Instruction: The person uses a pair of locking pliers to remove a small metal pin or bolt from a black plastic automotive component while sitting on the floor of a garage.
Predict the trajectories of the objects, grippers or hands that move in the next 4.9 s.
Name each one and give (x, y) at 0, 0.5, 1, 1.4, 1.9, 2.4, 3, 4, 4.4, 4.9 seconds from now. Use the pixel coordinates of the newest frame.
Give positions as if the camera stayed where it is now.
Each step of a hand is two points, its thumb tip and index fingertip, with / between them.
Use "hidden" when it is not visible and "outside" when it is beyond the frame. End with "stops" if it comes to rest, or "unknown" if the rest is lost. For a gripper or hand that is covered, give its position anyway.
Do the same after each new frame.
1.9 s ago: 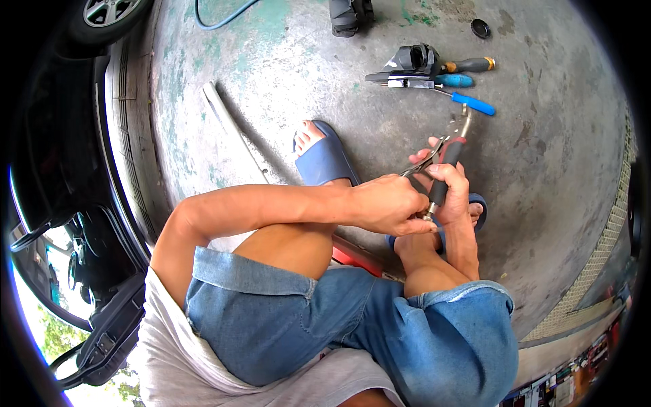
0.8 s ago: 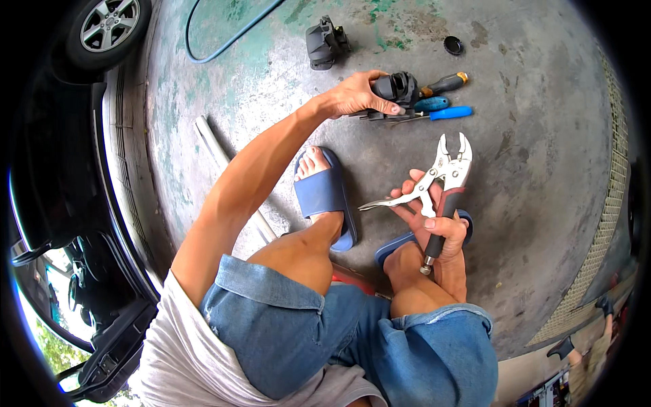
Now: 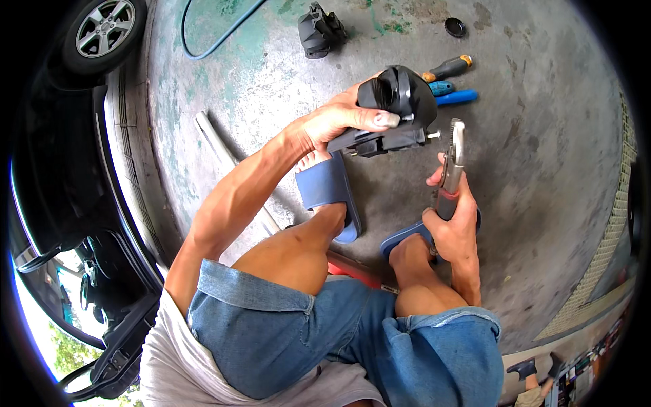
locking pliers with red and black handle: (450, 178) (452, 190) (445, 196) (447, 195) (447, 192) (448, 195) (445, 197) (445, 192) (446, 190) (446, 179)
black plastic automotive component with metal pin: (395, 111) (396, 99) (413, 117) (416, 115) (419, 115) (417, 126) (423, 122) (423, 120) (429, 120) (426, 115)
left hand: (395, 123)/(411, 93) (398, 144)/(411, 57) (390, 170)/(420, 70) (390, 169)/(418, 67) (387, 169)/(415, 70) (387, 179)/(413, 87) (389, 176)/(410, 78) (390, 172)/(408, 75) (395, 172)/(412, 77) (396, 160)/(410, 72)
right hand: (433, 214)/(439, 162) (443, 215)/(457, 161) (442, 208)/(464, 159) (443, 206)/(469, 156) (442, 206)/(470, 161) (445, 206)/(471, 158) (445, 206)/(470, 159) (447, 202)/(469, 158) (446, 198)/(470, 156) (443, 192)/(463, 162)

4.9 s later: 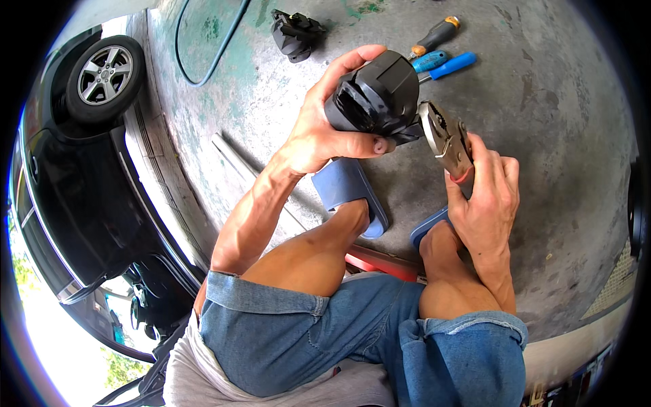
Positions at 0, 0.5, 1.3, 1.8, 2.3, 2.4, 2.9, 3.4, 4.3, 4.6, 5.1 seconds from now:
locking pliers with red and black handle: (454, 159) (450, 159) (523, 185) (492, 178) (448, 171) (446, 170) (446, 171) (449, 169) (449, 166) (448, 165) (447, 152)
black plastic automotive component with metal pin: (376, 99) (379, 107) (352, 108) (340, 112) (340, 102) (346, 104) (357, 105) (361, 101) (362, 100) (369, 97) (386, 97)
left hand: (382, 151)/(379, 52) (405, 131)/(384, 69) (367, 121)/(369, 88) (350, 114)/(353, 81) (348, 106)/(350, 78) (350, 111)/(354, 82) (369, 122)/(359, 70) (373, 130)/(364, 71) (368, 116)/(359, 58) (381, 128)/(364, 60) (396, 125)/(376, 68)
right hand: (454, 173)/(468, 135) (437, 182)/(444, 155) (546, 258)/(498, 132) (496, 244)/(439, 150) (439, 226)/(426, 166) (440, 223)/(426, 167) (442, 224)/(425, 167) (444, 222)/(426, 161) (445, 220)/(427, 162) (443, 213)/(429, 175) (444, 182)/(437, 145)

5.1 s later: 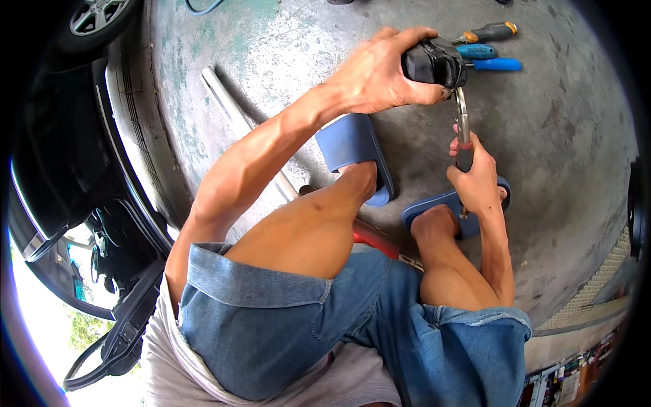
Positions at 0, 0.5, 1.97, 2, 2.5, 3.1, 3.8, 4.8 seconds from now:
locking pliers with red and black handle: (465, 140) (468, 140) (460, 139) (460, 139) (456, 138) (454, 139) stops
black plastic automotive component with metal pin: (433, 68) (435, 73) (425, 76) (425, 76) (419, 77) (415, 80) (407, 83) (400, 84)
left hand: (438, 100)/(427, 37) (441, 103)/(429, 46) (445, 110)/(418, 47) (447, 110)/(418, 48) (442, 103)/(410, 47) (441, 94)/(428, 63) (433, 91)/(415, 68) (425, 87)/(419, 71)

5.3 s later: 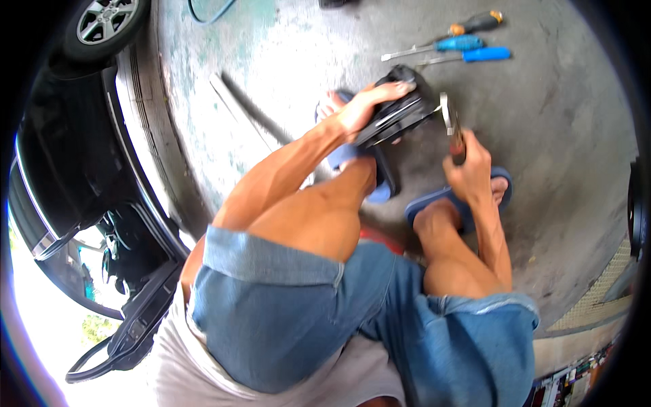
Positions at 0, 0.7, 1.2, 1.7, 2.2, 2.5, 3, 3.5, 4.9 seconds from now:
locking pliers with red and black handle: (455, 135) (497, 133) (490, 136) (527, 151) (495, 144) (521, 167) (561, 186) (481, 139) (496, 158)
black plastic automotive component with metal pin: (399, 108) (402, 72) (402, 77) (393, 65) (396, 67) (406, 67) (401, 73) (390, 67) (404, 66)
left hand: (402, 79)/(414, 88) (394, 52)/(420, 63) (389, 57)/(416, 62) (353, 19)/(424, 46) (368, 18)/(423, 44) (380, 17)/(435, 52) (389, 26)/(426, 57) (389, 24)/(412, 47) (433, 46)/(428, 53)
right hand: (452, 151)/(456, 131) (473, 147)/(472, 129) (466, 155)/(462, 136) (500, 168)/(495, 138) (479, 203)/(464, 145) (502, 222)/(488, 146) (530, 244)/(577, 144) (478, 200)/(455, 128) (480, 185)/(466, 156)

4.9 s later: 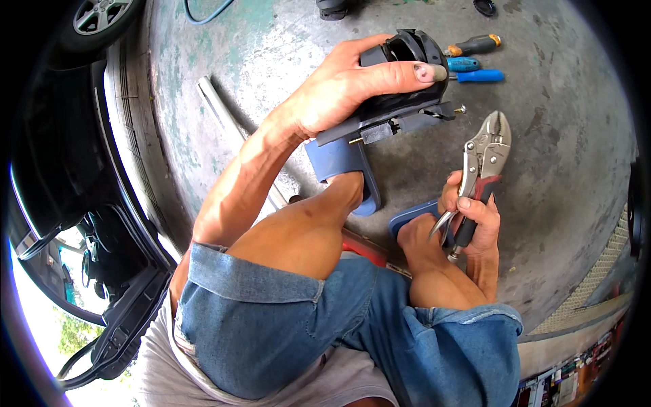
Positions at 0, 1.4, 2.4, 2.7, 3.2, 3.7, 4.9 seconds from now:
locking pliers with red and black handle: (480, 176) (493, 178) (477, 167) stops
black plastic automotive component with metal pin: (399, 90) (404, 84) (412, 86) (414, 84) (420, 82) (422, 83) (395, 74)
left hand: (432, 74)/(422, 76) (429, 87)/(430, 48) (446, 111)/(424, 42) (446, 117)/(424, 39) (443, 129)/(426, 39) (441, 136)/(429, 37) (423, 70)/(400, 40)
right hand: (464, 203)/(451, 174) (473, 177)/(491, 152) (465, 177)/(480, 146) (461, 175)/(480, 146) (461, 173)/(480, 147) (453, 170)/(473, 156) (461, 177)/(472, 161)

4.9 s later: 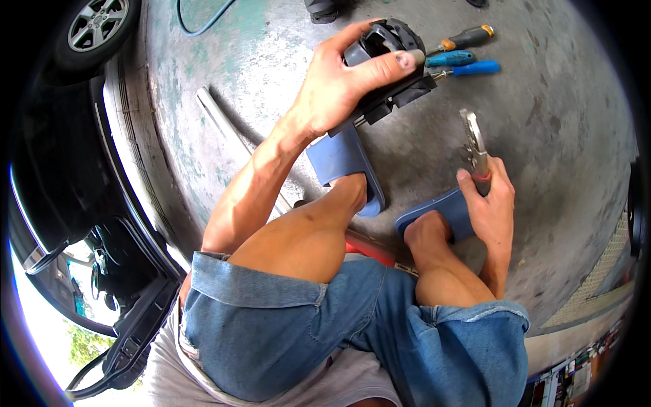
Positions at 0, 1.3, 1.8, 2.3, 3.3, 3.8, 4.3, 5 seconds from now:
locking pliers with red and black handle: (478, 163) (490, 152) (499, 145) (479, 112) (418, 55) (420, 54) (412, 55) (429, 64)
black plastic automotive component with metal pin: (389, 71) (351, 69) (358, 69) (353, 72) hidden hidden hidden hidden
left hand: (417, 65)/(393, 37) (361, 40)/(368, 60) (379, 58)/(360, 49) (435, 74)/(435, 69) (393, 12)/(436, 33) (397, 14)/(437, 34) (393, 18)/(429, 38) (415, 29)/(446, 48)
right hand: (465, 172)/(475, 156) (488, 163)/(489, 167) (494, 153)/(493, 158) (484, 155)/(479, 129) (476, 148)/(501, 137) (477, 147)/(496, 139) (470, 147)/(485, 138) (504, 151)/(483, 173)

